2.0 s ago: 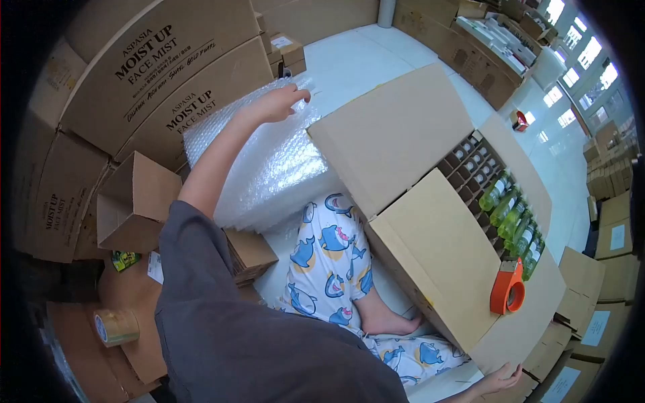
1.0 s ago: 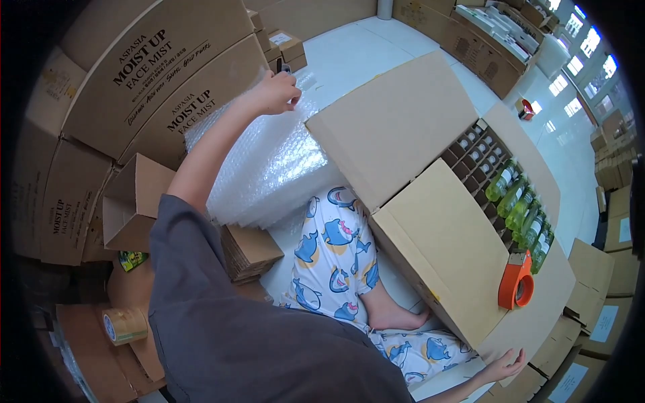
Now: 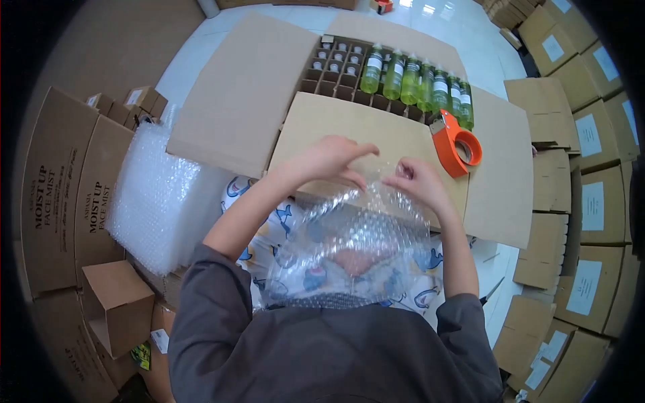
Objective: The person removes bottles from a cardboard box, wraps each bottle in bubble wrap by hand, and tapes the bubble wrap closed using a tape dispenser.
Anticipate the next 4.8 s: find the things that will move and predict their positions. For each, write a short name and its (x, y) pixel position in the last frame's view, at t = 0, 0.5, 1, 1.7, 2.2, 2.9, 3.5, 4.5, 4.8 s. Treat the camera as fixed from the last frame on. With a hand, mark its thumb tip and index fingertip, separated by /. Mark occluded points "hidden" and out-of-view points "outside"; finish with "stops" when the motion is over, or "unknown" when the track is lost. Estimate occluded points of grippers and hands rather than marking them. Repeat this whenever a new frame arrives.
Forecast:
bubble wrap sheet: (353, 237) (374, 175) (360, 164) (367, 177) (367, 177) (379, 177) (383, 176) (375, 171) (375, 172)
green spray bottle: (372, 70) (372, 70) (364, 66) (393, 165) (406, 171) (394, 173) (381, 147) (370, 147) (370, 147)
left hand: (362, 179)/(373, 158) (363, 188)/(364, 154) (368, 182)/(362, 144) (377, 199)/(381, 182) (387, 194)/(385, 166) (376, 196)/(375, 158) (398, 216)/(388, 182) (394, 218)/(384, 183) (392, 219)/(383, 183)
right hand: (387, 184)/(400, 172) (389, 147)/(400, 125) (354, 73)/(377, 52) (408, 141)/(389, 126) (421, 141)/(413, 148) (399, 187)/(398, 160) (380, 159)/(379, 133) (371, 159)/(371, 134) (372, 159)/(369, 135)

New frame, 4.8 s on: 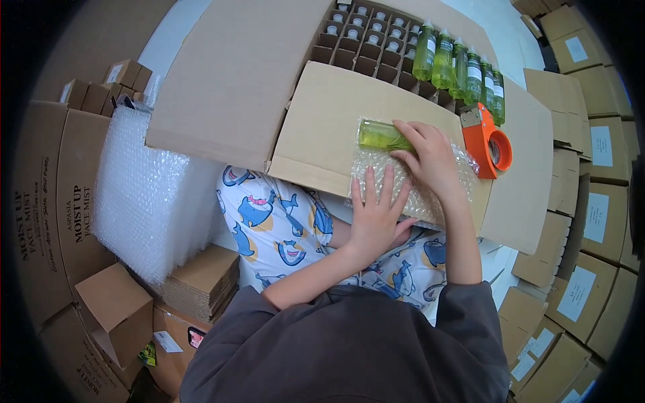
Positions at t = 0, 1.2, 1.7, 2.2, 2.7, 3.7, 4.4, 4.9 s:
bubble wrap sheet: (408, 176) (411, 182) (411, 185) (406, 183) (402, 183) (382, 176) (395, 173) (397, 173)
green spray bottle: (397, 137) (405, 140) (404, 140) (404, 125) (400, 121) (376, 116) (381, 117) (385, 123)
left hand: (414, 221)/(408, 181) (376, 153)/(381, 114) (379, 153)/(390, 122) (377, 134)/(393, 110) (363, 128)/(378, 107) (358, 102)/(361, 88) (353, 124)/(357, 101) (355, 133)/(364, 105)
right hand: (399, 152)/(399, 124) (404, 161)/(411, 126) (408, 157)/(413, 131) (411, 142)/(420, 116) (418, 136)/(427, 99) (389, 129)/(379, 111) (404, 122)/(405, 95) (401, 138)/(398, 112)

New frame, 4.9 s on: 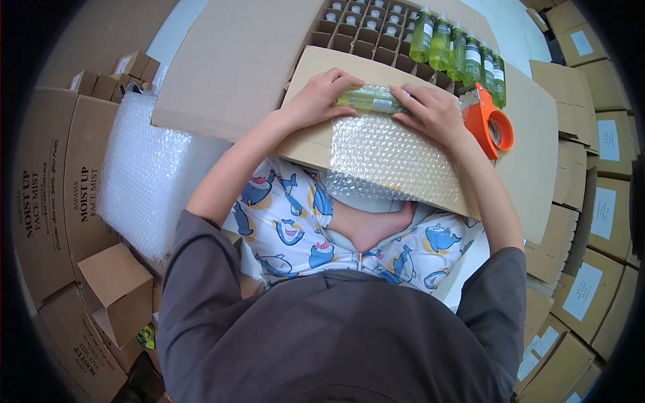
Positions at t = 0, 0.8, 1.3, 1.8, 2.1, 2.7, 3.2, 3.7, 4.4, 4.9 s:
bubble wrap sheet: (391, 146) (395, 147) (398, 148) (400, 151) (405, 147) (402, 147) (404, 150) (401, 148) (393, 142) (387, 147)
green spray bottle: (381, 101) (381, 106) (386, 109) (390, 116) (387, 122) (382, 123) (396, 130) (399, 131) (383, 137) (379, 141)
left hand: (352, 111)/(359, 84) (321, 104)/(359, 106) (364, 120)/(378, 94) (366, 132)/(386, 111) (395, 206)/(409, 170) (392, 184)/(399, 146) (373, 148)/(389, 122) (372, 149)/(390, 131) (373, 205)/(385, 178) (374, 209)/(379, 177)
right hand: (397, 115)/(392, 89) (408, 123)/(390, 107) (415, 129)/(391, 115) (414, 132)/(405, 104) (413, 130)/(406, 108) (414, 133)/(405, 124) (434, 135)/(418, 118) (433, 138)/(425, 104) (399, 149)/(390, 132) (391, 152)/(386, 138)

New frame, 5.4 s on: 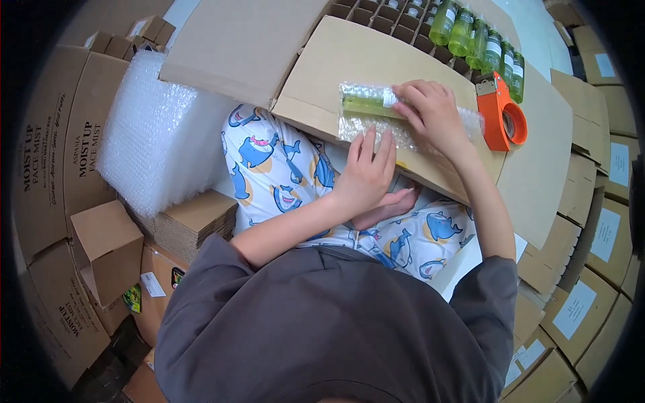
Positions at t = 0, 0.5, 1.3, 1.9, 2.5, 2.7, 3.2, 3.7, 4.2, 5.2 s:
bubble wrap sheet: (393, 116) (391, 122) (408, 124) (434, 115) (428, 206) (421, 187) (418, 171) (383, 149) (384, 137) (400, 117)
green spray bottle: (388, 102) (385, 116) (390, 124) (417, 137) (435, 154) (433, 155) (426, 152) (388, 132) (388, 121) (405, 106)
orange tape dispenser: (501, 115) (501, 115) (501, 115) (501, 115) (501, 115) (501, 115) (501, 115) (502, 104) (508, 134) (472, 141)
left hand: (402, 190)/(391, 144) (400, 194)/(391, 145) (376, 139)/(375, 116) (394, 162)/(431, 149) (434, 136)/(420, 56) (407, 129)/(410, 94) (404, 181)/(432, 153) (395, 171)/(398, 137) (400, 139)/(398, 119) (413, 143)/(392, 90)
right hand: (397, 107)/(395, 92) (397, 127)/(393, 117) (400, 146)/(399, 143) (453, 153)/(462, 106) (435, 200)/(442, 183) (418, 227)/(402, 230) (401, 220)/(383, 220) (491, 106)/(504, 111) (486, 151)/(521, 131) (455, 139)/(489, 139)

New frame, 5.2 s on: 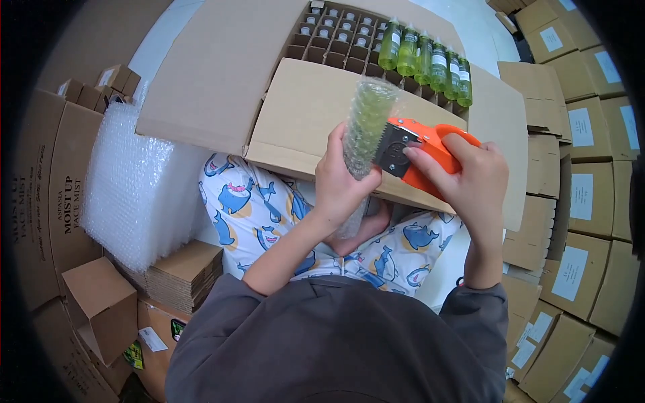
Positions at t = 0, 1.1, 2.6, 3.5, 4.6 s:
bubble wrap sheet: (363, 146) (377, 192) (365, 188) (375, 151) hidden
green spray bottle: (366, 136) (383, 178) (365, 171) (377, 139) hidden
orange tape dispenser: (428, 154) (428, 195) (453, 114) (456, 121) (456, 121)
left hand: (378, 167)/(352, 123) (384, 143)/(404, 151) (370, 148)/(382, 144) (375, 119)/(372, 105) (236, 121)/(209, 99)
right hand: (413, 157)/(442, 149) (430, 203)/(445, 185) (431, 123)/(460, 110) (417, 125)/(405, 96) (456, 278)/(467, 261)

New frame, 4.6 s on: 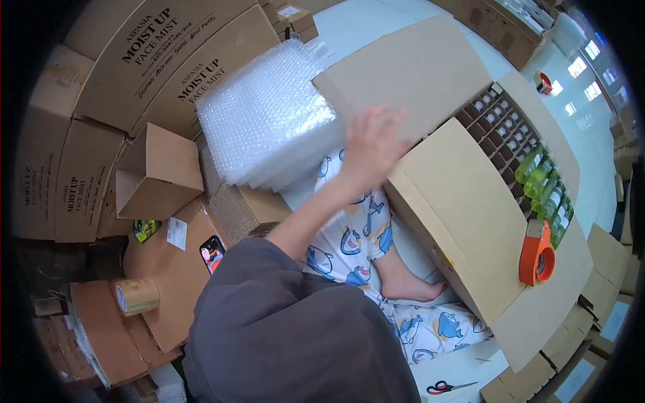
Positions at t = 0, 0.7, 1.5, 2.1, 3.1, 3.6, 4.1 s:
bubble wrap sheet: (267, 111) (276, 112) (244, 101) (438, 273) (470, 228) (474, 234) (474, 234)
green spray bottle: (530, 164) (530, 164) (530, 164) (530, 164) (530, 160) (482, 199) (492, 259)
left hand: (410, 145)/(400, 112) (301, 61)/(321, 55) (250, 76)/(261, 73) (477, 234)/(482, 236) (468, 247)/(483, 219) (482, 226)/(485, 220) (461, 276)/(484, 254)
right hand: (449, 375)/(464, 369) (462, 383)/(479, 383) (486, 391)/(495, 396) (484, 266)/(498, 251) (516, 154)/(537, 147) (471, 236)/(517, 221) (511, 257)/(500, 236)

